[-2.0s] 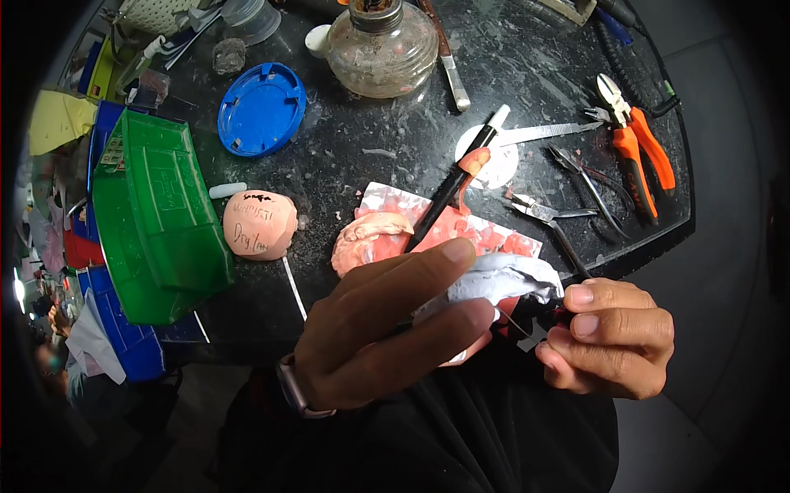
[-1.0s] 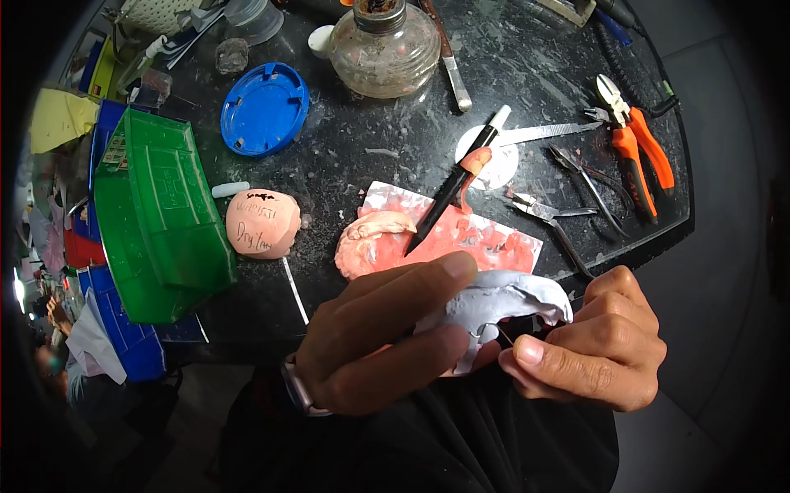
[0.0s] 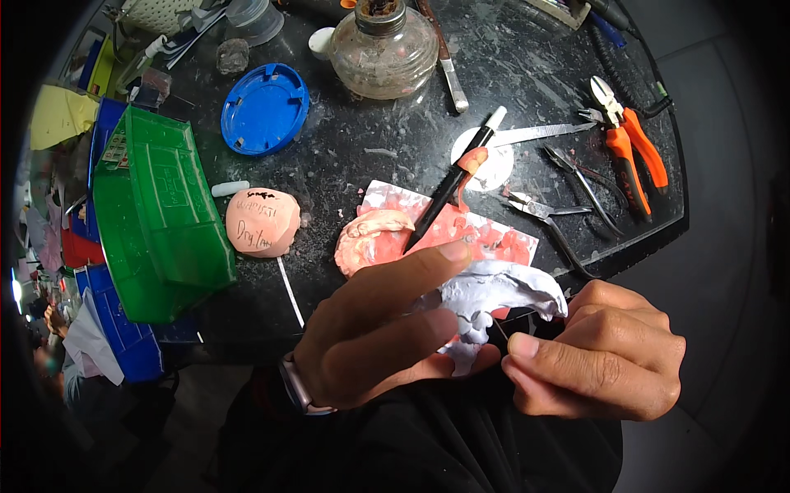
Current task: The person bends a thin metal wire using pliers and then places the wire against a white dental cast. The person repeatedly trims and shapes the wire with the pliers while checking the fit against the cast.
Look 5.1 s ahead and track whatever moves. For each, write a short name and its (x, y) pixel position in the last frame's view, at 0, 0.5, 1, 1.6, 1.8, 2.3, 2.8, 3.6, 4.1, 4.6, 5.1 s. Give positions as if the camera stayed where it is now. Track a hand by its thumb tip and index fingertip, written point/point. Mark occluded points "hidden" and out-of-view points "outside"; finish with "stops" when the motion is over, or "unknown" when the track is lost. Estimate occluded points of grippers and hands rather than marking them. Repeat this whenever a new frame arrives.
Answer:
white dental cast: (488, 292) (486, 294) (488, 294) (482, 295) (479, 295) (467, 286) (469, 282) (432, 246) stops
thin metal wire: (504, 334) (504, 335) (506, 337) (515, 345) (511, 341) (511, 330) (511, 319) (530, 327) (516, 335) (560, 383) (556, 402)
steel pliers with shiny jaws: (543, 213) (543, 213) (543, 213) (543, 213) (543, 213) (543, 213) (543, 213) (543, 213) (543, 213) (570, 317) (537, 369)
left hand: (482, 337)/(449, 328) (483, 346)/(460, 322) (490, 344)/(460, 326) (480, 352)/(462, 324) (472, 347)/(460, 327) (471, 345)/(457, 322) (482, 372)/(452, 297) (469, 371)/(445, 313) (433, 358)/(418, 331) (478, 385)/(458, 364) (497, 418)/(467, 399)
right hand: (496, 364)/(515, 343) (495, 365)/(513, 342) (495, 370)/(511, 350) (481, 401)/(540, 313) (471, 362)/(516, 295) (473, 349)/(501, 290) (503, 336)/(546, 323) (525, 356)/(554, 333) (551, 253)/(578, 233) (576, 340)/(581, 295) (499, 376)/(528, 319)

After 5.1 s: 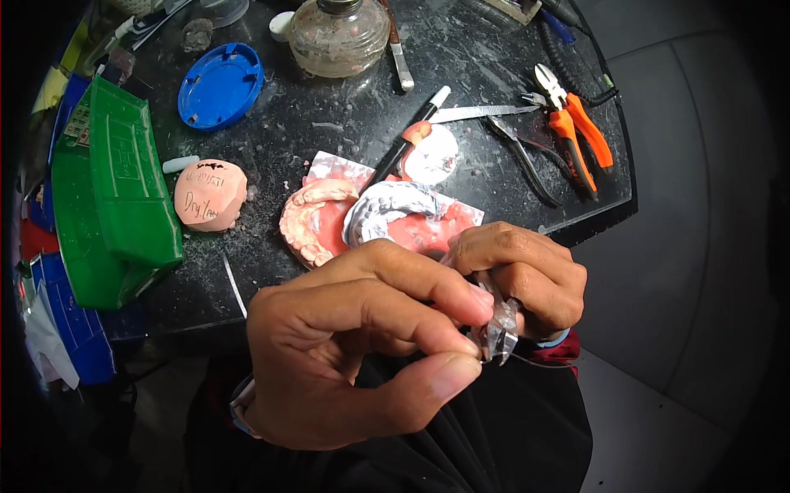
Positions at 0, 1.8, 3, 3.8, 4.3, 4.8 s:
white dental cast: (380, 207) (380, 207) (393, 209) (416, 217) (419, 228) (429, 247)
thin metal wire: (525, 360) (459, 284) (444, 224) (457, 258) (457, 271) (447, 281)
steel pliers with shiny jaws: (499, 323) (506, 203) (478, 174) stops
left hand: (464, 372)/(427, 359) (360, 279)/(350, 268) (395, 293)/(397, 160) (438, 296)/(412, 242) (426, 304)/(407, 234) (430, 301)/(408, 276)
right hand: (458, 343)/(481, 285) (500, 235)/(522, 227) (448, 235)/(462, 218) (476, 283)/(477, 251) (469, 291)/(477, 263) (446, 311)/(454, 274)

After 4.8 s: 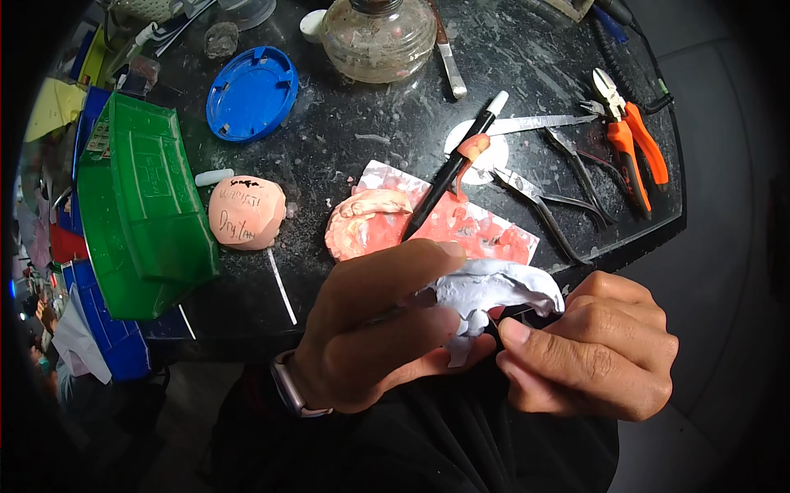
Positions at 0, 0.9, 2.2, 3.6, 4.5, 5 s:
white dental cast: (481, 290) (480, 295) (482, 323) (483, 334) (471, 330) (458, 321)
thin metal wire: (496, 324) (502, 325) (499, 354) (499, 367) (501, 402) (505, 381)
left hand: (476, 330)/(457, 325) (477, 335)/(460, 319) (472, 338)/(446, 356) (465, 344)/(436, 376) (479, 349)/(435, 363) (483, 389)/(450, 318)
right hand: (492, 349)/(505, 325) (512, 349)/(518, 327) (490, 378)/(510, 361) (496, 389)/(515, 380) (582, 458)/(624, 405) (483, 353)/(522, 350)

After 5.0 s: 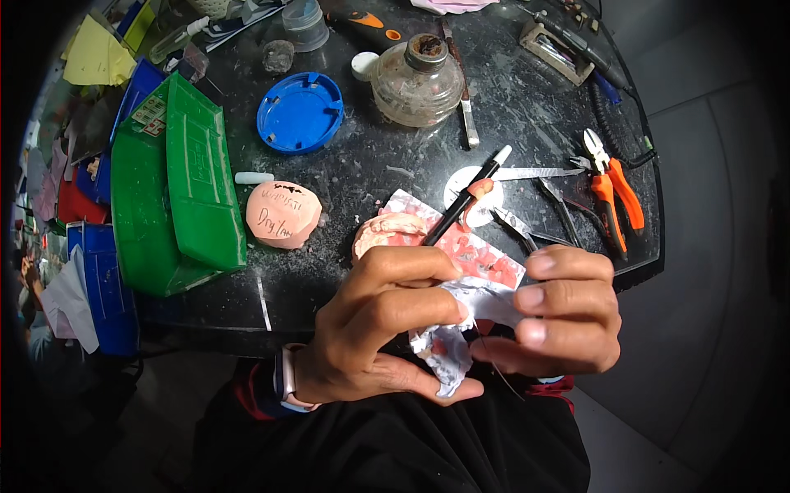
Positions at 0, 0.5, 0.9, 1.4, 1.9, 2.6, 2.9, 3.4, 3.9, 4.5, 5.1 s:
white dental cast: (462, 316) (441, 329) (440, 319) (434, 258) (436, 251) stops
thin metal wire: (496, 367) (482, 372) (476, 345) (512, 316) (519, 346) (524, 315) (545, 340) (573, 366) (576, 368) (566, 351) (571, 370)
dark metal pliers: (562, 202) (562, 202) (562, 202) (562, 202) (562, 202) (559, 202) (557, 349) (527, 380) (530, 390) (530, 382) (532, 396)
left hand: (475, 383)/(460, 305) (458, 410)/(451, 316) (458, 388)/(440, 301) (446, 318)/(440, 240) (465, 363)/(472, 352) (439, 355)/(443, 344) (468, 372)/(474, 359) (482, 407)/(492, 402) (492, 416)/(504, 407) (474, 409)/(503, 393) (500, 428)/(501, 422)
right hand: (478, 346)/(512, 332) (459, 352)/(466, 343) (458, 373)/(484, 376) (498, 334)/(526, 333) (517, 368)/(564, 337) (569, 217)/(582, 210) (530, 352)/(553, 328) (495, 376)/(522, 340) (503, 383)/(524, 360) (507, 382)/(518, 358) (513, 396)/(512, 369)

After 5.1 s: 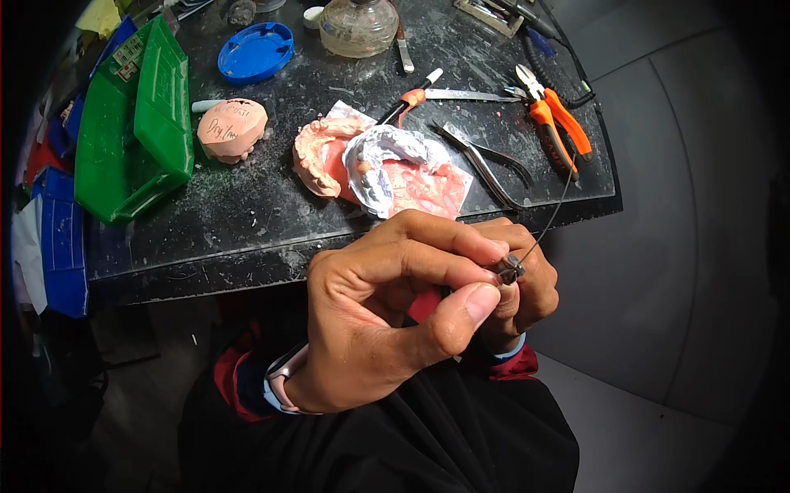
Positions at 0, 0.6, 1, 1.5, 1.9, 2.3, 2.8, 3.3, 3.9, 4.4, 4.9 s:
white dental cast: (378, 152) (378, 152) (378, 152) (378, 152) (378, 152) (378, 152) (378, 152) (406, 154) (397, 189) (395, 194) (369, 187)
thin metal wire: (546, 229) (539, 246) (545, 258) (534, 263) (435, 236) (425, 230) (451, 159) (437, 203) (419, 222) (428, 221) (410, 187)
dark metal pliers: (509, 269) (508, 291) (509, 288) (505, 297) (523, 137) (509, 131) stops
left hand: (478, 306)/(478, 299) (476, 318)/(478, 311) (477, 324)/(481, 314) (477, 331)/(478, 319) (413, 251)/(417, 251) (397, 245)/(400, 244) (389, 245)/(387, 104) (405, 245)/(400, 109) (394, 244)/(400, 193) (411, 266)/(387, 200) (428, 292)/(340, 171)
right hand: (486, 286)/(478, 269) (492, 313)/(480, 283) (491, 311)/(479, 282) (490, 322)/(479, 292) (528, 167)/(532, 158) (454, 214)/(456, 190) (456, 170)/(467, 145) (448, 219)/(450, 180) (424, 237)/(429, 202) (434, 240)/(470, 218) (407, 206)/(424, 175)

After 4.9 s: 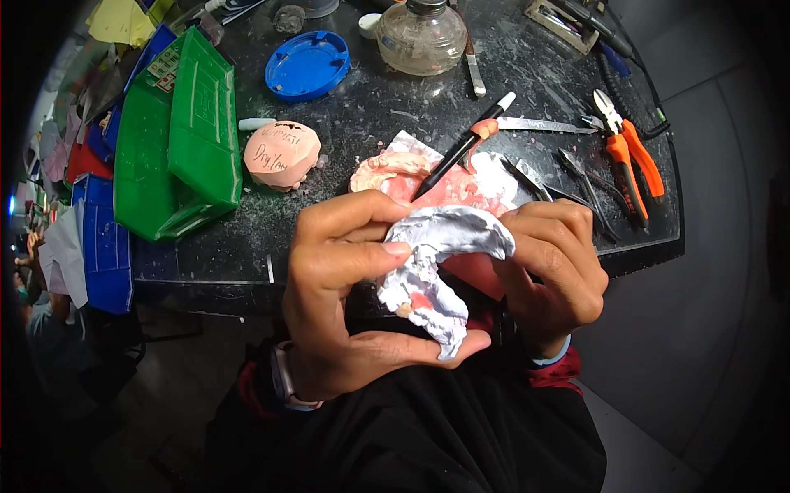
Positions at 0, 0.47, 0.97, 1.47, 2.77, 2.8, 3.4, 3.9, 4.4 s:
white dental cast: (430, 253) (427, 249) (431, 253) (420, 234) (405, 248) stops
thin metal wire: (475, 248) (461, 213) (475, 223) (488, 221) (484, 369) (487, 376) (486, 434) (492, 377) (488, 356)
steel pliers with shiny jaws: (537, 185) (537, 185) (537, 185) (537, 185) (559, 196) (572, 197) (499, 409) (510, 361) (499, 344)
left hand: (477, 350)/(398, 244) (465, 326)/(406, 242) (470, 332)/(412, 254) (462, 299)/(406, 209) (435, 354)/(412, 360) (439, 362)/(413, 367) (449, 443)/(452, 418) (472, 406)/(448, 374) (442, 369)/(435, 372)
right hand: (470, 259)/(492, 232) (511, 212)/(506, 185) (517, 238)/(521, 210) (512, 237)/(523, 225) (563, 217)/(578, 210) (567, 217)/(583, 212) (495, 418)/(496, 396) (485, 375)/(504, 348) (472, 367)/(477, 333)

